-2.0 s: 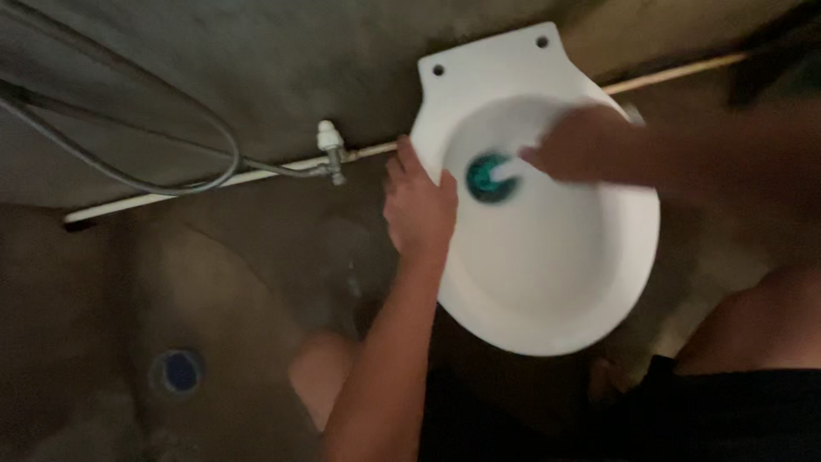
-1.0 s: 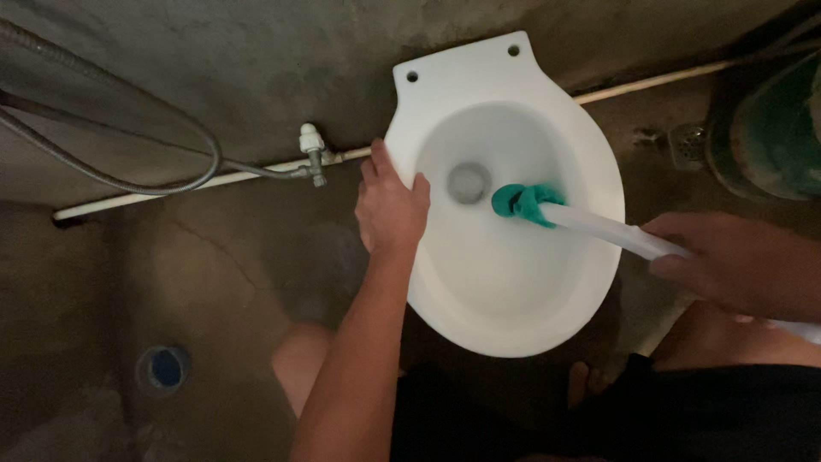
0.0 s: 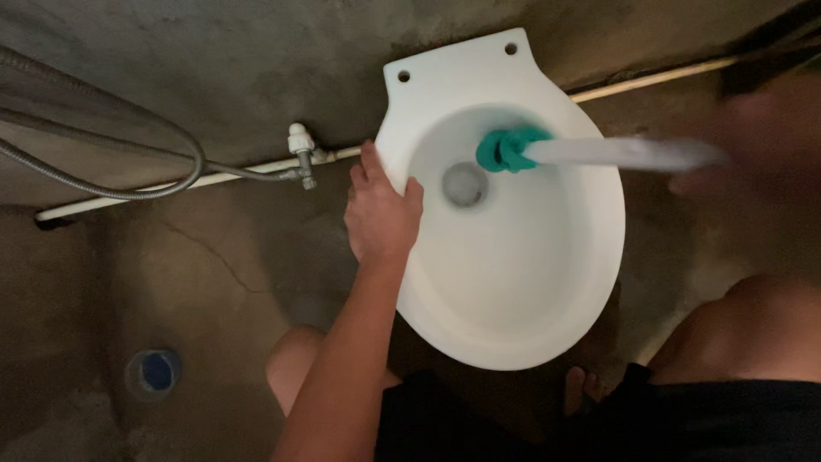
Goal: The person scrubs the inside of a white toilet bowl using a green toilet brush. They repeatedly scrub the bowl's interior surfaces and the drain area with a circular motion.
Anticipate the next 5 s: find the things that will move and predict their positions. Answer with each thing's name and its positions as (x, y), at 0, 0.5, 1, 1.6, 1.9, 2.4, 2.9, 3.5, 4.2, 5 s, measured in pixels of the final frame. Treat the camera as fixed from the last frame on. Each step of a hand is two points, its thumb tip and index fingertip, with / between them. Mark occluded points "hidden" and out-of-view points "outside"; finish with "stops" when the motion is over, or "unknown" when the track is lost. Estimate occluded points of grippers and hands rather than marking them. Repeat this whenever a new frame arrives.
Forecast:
green toilet brush with white handle: (584, 151) (502, 147) (478, 169) (490, 185) (484, 180) (476, 176) (491, 203) (480, 153) stops
right hand: (649, 215)/(636, 197) (533, 129)/(538, 119) (500, 155)/(512, 149) (519, 192)/(529, 184) (520, 166)/(522, 155) (506, 161)/(518, 158) (522, 225)/(535, 229) (513, 117)/(498, 130) (518, 116)/(494, 127) (507, 134)/(495, 128)

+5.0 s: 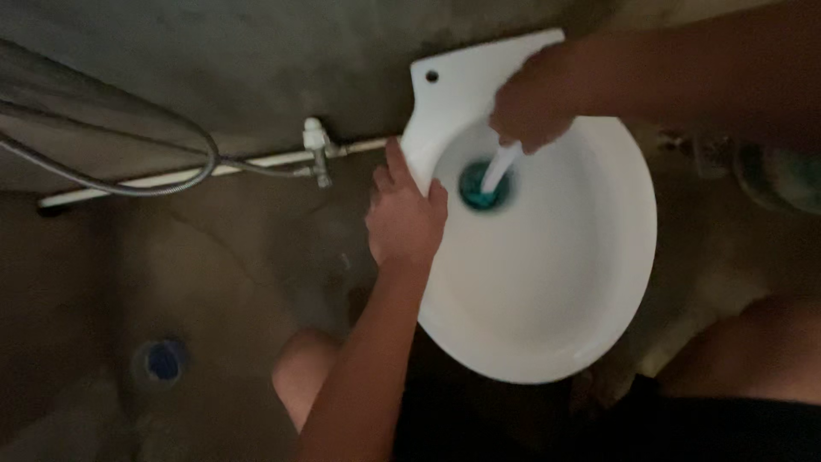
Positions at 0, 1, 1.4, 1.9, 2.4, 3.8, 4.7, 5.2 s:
green toilet brush with white handle: (499, 166) (507, 171) (513, 190) (518, 191) (501, 164) (502, 166) (508, 198) (500, 168)
right hand: (532, 143)/(519, 134) (537, 159)/(546, 157) (562, 208)/(559, 188) (558, 205)/(564, 200) (530, 142)/(535, 143) (546, 140)/(535, 132) (549, 225)/(549, 215) (537, 157)/(533, 155)

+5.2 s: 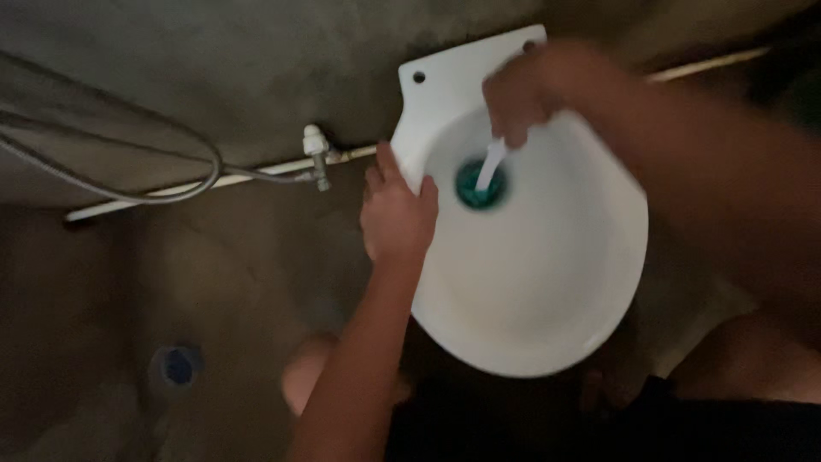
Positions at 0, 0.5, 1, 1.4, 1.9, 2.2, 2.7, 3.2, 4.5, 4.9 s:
green toilet brush with white handle: (491, 163) (501, 165) (505, 193) (501, 181) (501, 156) (494, 161) (513, 192) (506, 185) (497, 166) (521, 197)
right hand: (527, 150)/(523, 149) (545, 152)/(520, 152) (544, 243)/(542, 232) (535, 192)/(533, 181) (536, 132)/(531, 121) (522, 138)/(531, 134) (552, 234)/(544, 207) (536, 188)/(549, 189) (526, 129)/(525, 126) (544, 222)/(538, 207)

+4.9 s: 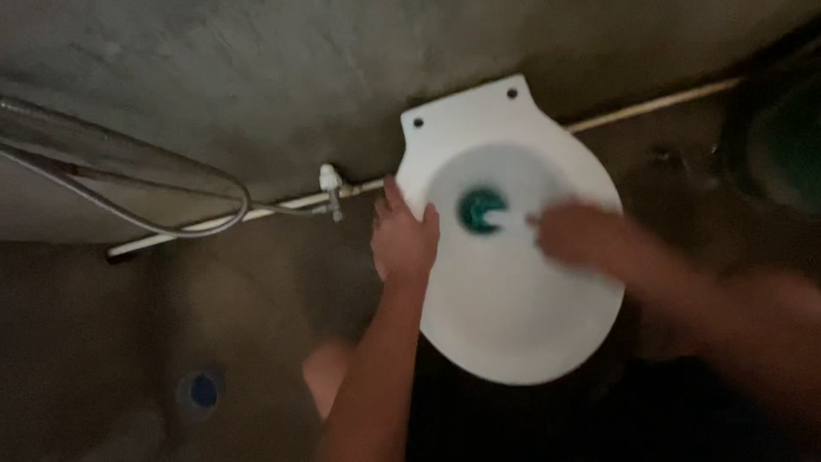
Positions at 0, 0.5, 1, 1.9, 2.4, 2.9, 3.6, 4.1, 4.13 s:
green toilet brush with white handle: (503, 218) (492, 218) (467, 255) (461, 189) (468, 195) (458, 209) (460, 206) (460, 197) (458, 195)
left hand: (425, 206)/(376, 176) (414, 200)/(369, 171) (485, 240)/(486, 243) (421, 184)/(419, 188) (443, 184)/(442, 182) (426, 224)/(418, 229) (432, 213)/(423, 218) (429, 194)/(413, 199) (430, 195)/(416, 200)
right hand: (524, 240)/(520, 226) (516, 242)/(514, 232) (506, 231)/(504, 256) (515, 148)/(548, 107) (510, 150)/(545, 109) (511, 151)/(545, 115) stops

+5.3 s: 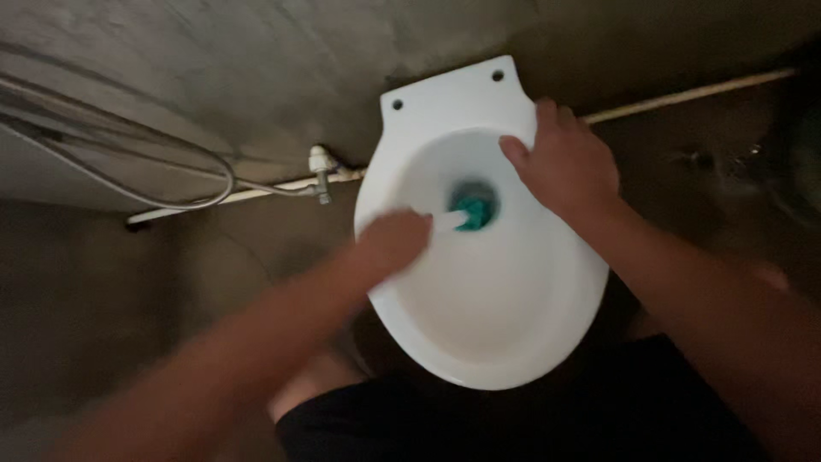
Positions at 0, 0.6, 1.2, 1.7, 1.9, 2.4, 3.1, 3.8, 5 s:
green toilet brush with white handle: (450, 221) (459, 226) (456, 224) (454, 202) (454, 216) (459, 205) (466, 209) (457, 198) (450, 215)
left hand: (428, 226)/(417, 239) (436, 252)/(424, 249) (450, 256)/(439, 250) (413, 201)/(412, 202) (438, 234)/(426, 233) (424, 215)/(420, 213) (424, 211)/(420, 214) (418, 189)/(418, 188) (421, 226)/(417, 223)

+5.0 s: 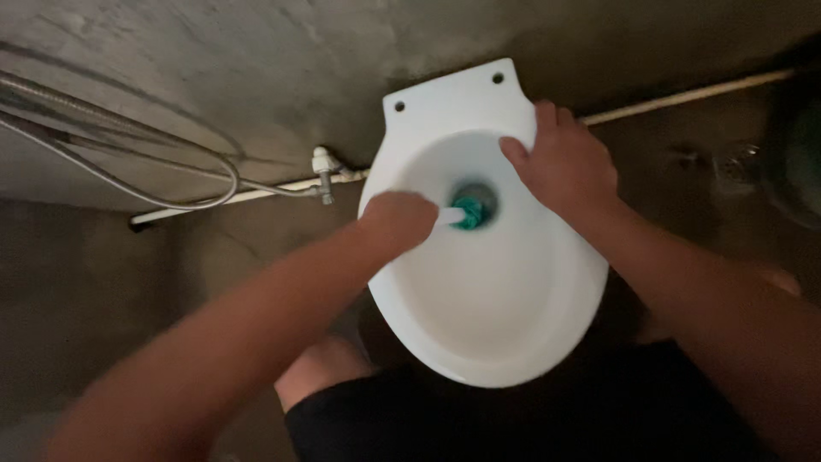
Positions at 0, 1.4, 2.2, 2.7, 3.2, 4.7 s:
green toilet brush with white handle: (450, 216) (462, 212) (447, 219) (430, 195) (437, 190) (454, 198)
left hand: (422, 227)/(418, 224) (435, 239)/(431, 235) (416, 266)/(408, 268) (390, 214)/(390, 230) (393, 187)/(397, 190) (416, 190)/(410, 194)

